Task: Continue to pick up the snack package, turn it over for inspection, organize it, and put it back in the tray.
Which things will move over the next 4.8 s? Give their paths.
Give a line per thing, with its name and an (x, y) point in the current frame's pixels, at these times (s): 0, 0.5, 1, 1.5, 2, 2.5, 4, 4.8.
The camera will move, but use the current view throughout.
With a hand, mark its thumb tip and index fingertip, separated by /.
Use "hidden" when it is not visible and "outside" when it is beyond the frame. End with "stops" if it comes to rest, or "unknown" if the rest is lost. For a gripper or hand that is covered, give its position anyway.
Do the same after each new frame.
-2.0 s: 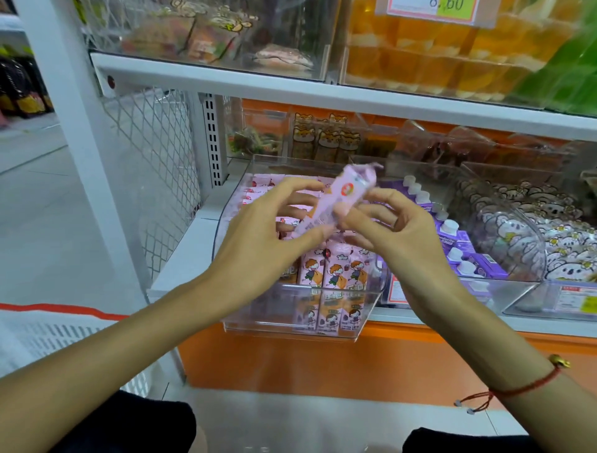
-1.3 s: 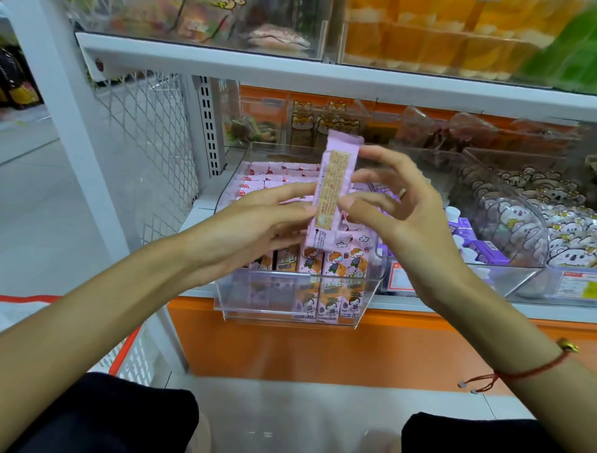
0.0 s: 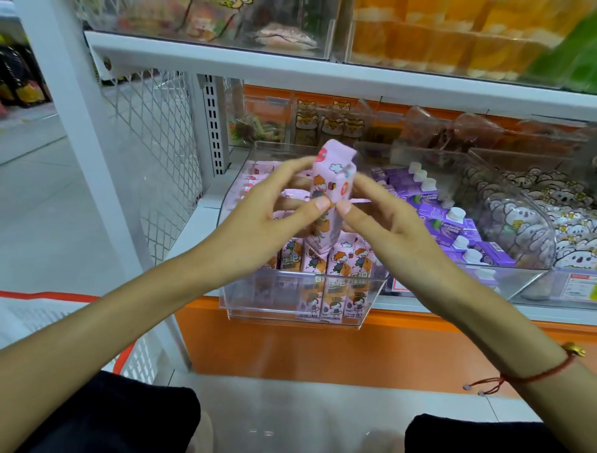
pink cartoon snack package: (328, 198) (299, 203) (290, 256) (288, 260) stops
pink cartoon snack package: hidden hidden hidden hidden hidden hidden (333, 180) (343, 206)
left hand: (331, 197)/(335, 160) (305, 197)/(312, 145) (285, 238)/(316, 217) (301, 248)/(311, 211) (300, 175)/(310, 168) (314, 161)/(313, 157) (329, 207)/(327, 169) (343, 201)/(354, 212)
right hand: (334, 201)/(324, 165) (309, 233)/(309, 200) (314, 251)/(307, 234) (313, 250)/(305, 231) (379, 207)/(379, 183) (376, 205)/(369, 192) (333, 192)/(319, 170) (351, 172)/(360, 206)

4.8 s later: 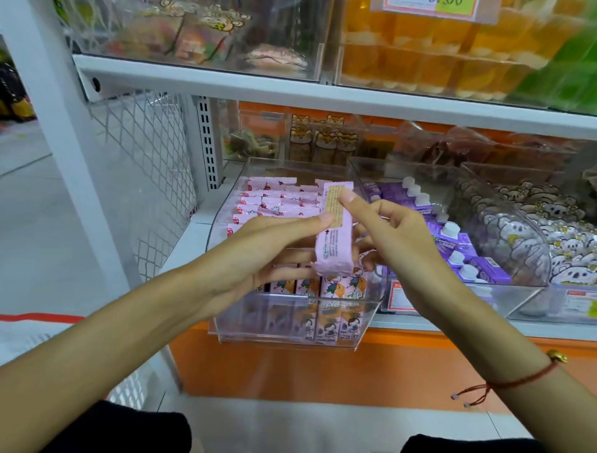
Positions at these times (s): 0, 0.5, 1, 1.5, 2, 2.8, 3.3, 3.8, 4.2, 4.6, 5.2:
pink cartoon snack package: (335, 228) (327, 207) (330, 226) (330, 217) (328, 157) hidden hidden hidden hidden hidden hidden
pink cartoon snack package: hidden hidden hidden hidden hidden hidden hidden hidden (294, 154) (351, 270) (366, 241)
left hand: (334, 224)/(347, 232) (320, 233)/(325, 193) (342, 248)/(334, 207) (332, 239)/(323, 214) (225, 213)/(235, 213) (228, 210)/(233, 209) (296, 186)/(312, 176) (306, 185)/(306, 186) (273, 129)/(277, 137) (329, 213)/(332, 217) (377, 272)/(354, 222)
right hand: (343, 194)/(352, 226) (328, 224)/(328, 191) (337, 200)/(346, 214) (345, 212)/(349, 195) (329, 153)/(347, 131) (305, 192)/(305, 192) (369, 237)/(366, 206) (365, 242)/(365, 211) (376, 216)/(375, 204) (354, 271)/(344, 247) (367, 243)/(374, 239)

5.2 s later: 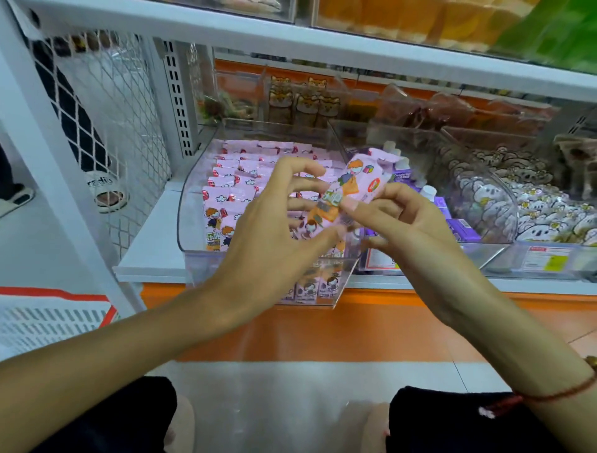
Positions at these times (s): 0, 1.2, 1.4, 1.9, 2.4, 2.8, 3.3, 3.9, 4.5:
pink cartoon snack package: (343, 197) (346, 181) (344, 178) (353, 186) (355, 175) (352, 129) (302, 129) (295, 150) hidden
left hand: (354, 227)/(331, 176) (337, 211)/(338, 168) (335, 211)/(335, 166) (340, 189)/(348, 185) (338, 195)/(332, 158) (295, 156)/(292, 152) (281, 161)/(279, 164) (284, 147)/(288, 149) (268, 90)/(272, 93)
right hand: (345, 198)/(352, 196) (353, 191)/(352, 155) (348, 190)/(350, 153) (371, 173)/(357, 170) (375, 175)/(375, 162) (359, 130)/(374, 113) (301, 132)/(306, 107) (308, 161)/(296, 147) (306, 186)/(304, 186)

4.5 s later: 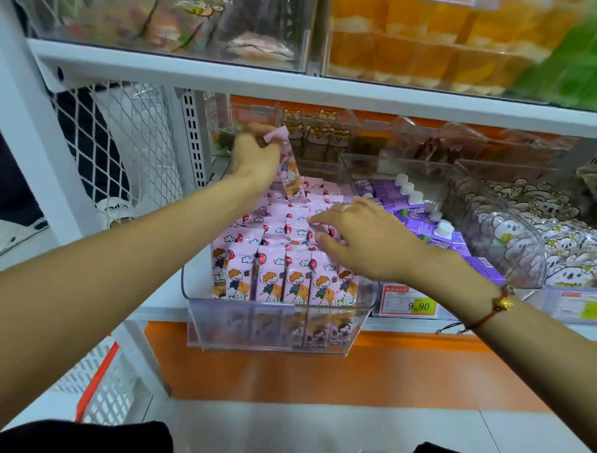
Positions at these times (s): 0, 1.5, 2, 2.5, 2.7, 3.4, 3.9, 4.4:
pink cartoon snack package: (288, 165) (350, 225) (352, 248) (349, 249) (346, 228) (354, 236) (345, 231) (384, 194)
left hand: (279, 130)/(283, 132) (339, 263)/(336, 234) (352, 270)/(360, 254) (342, 264)/(346, 243) (332, 268)/(340, 231) (331, 227)/(347, 227) (327, 251)/(327, 227) (286, 193)/(301, 178)
right hand: (316, 225)/(314, 223) (357, 228)/(357, 191) (363, 216)/(363, 213) (361, 217)/(365, 216) (348, 242)/(359, 208) (371, 215)/(369, 217) (360, 222)/(347, 207) (396, 187)/(401, 183)

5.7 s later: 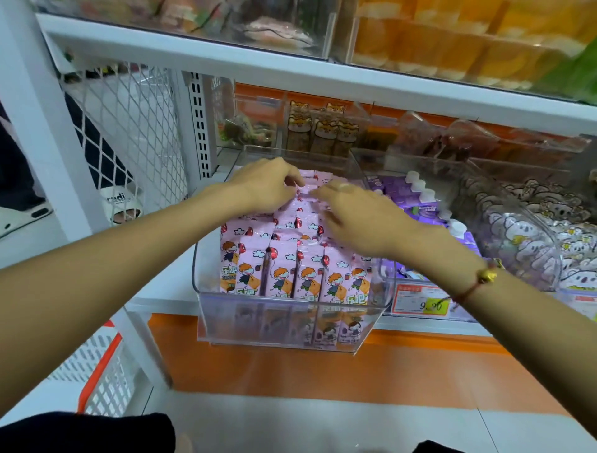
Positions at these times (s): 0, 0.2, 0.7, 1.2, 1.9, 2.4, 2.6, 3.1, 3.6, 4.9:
pink cartoon snack package: hidden hidden (299, 157) (344, 214) (371, 227) (362, 230) (366, 223) (357, 246) (361, 208) (332, 200)
left hand: (298, 185)/(306, 179) (312, 193)/(310, 194) (275, 115)/(278, 120) (310, 162)/(324, 164) (375, 262)/(359, 220) (369, 260)/(359, 226) (368, 242)/(365, 215) (365, 245)/(368, 255) (342, 241)/(349, 207) (324, 186)/(311, 140)
right hand: (320, 206)/(308, 192) (315, 219)/(314, 214) (317, 215)/(316, 217) (333, 213)/(332, 188) (370, 212)/(373, 212) (360, 225)/(372, 214) (377, 208)/(365, 204) (373, 211)/(371, 204) (361, 229)/(366, 190) (352, 227)/(345, 191)

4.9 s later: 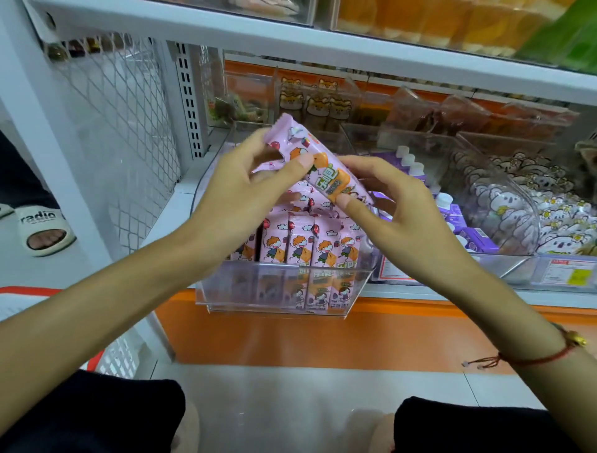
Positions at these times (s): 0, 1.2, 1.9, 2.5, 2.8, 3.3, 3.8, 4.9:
pink cartoon snack package: hidden hidden hidden (311, 146) (362, 173) (366, 183) (361, 193) (344, 185)
left hand: (310, 153)/(296, 107) (304, 177)/(302, 158) (307, 182)/(305, 175) (297, 95)/(298, 90) (341, 173)/(343, 128) (361, 214)/(346, 183) (359, 221)/(352, 184) (328, 217)/(334, 184)
right hand: (339, 194)/(332, 160) (302, 234)/(296, 215) (372, 207)/(367, 214) (351, 185)/(363, 142) (347, 175)/(345, 170) (370, 172)/(364, 167) (359, 172)/(368, 173) (339, 209)/(349, 164)

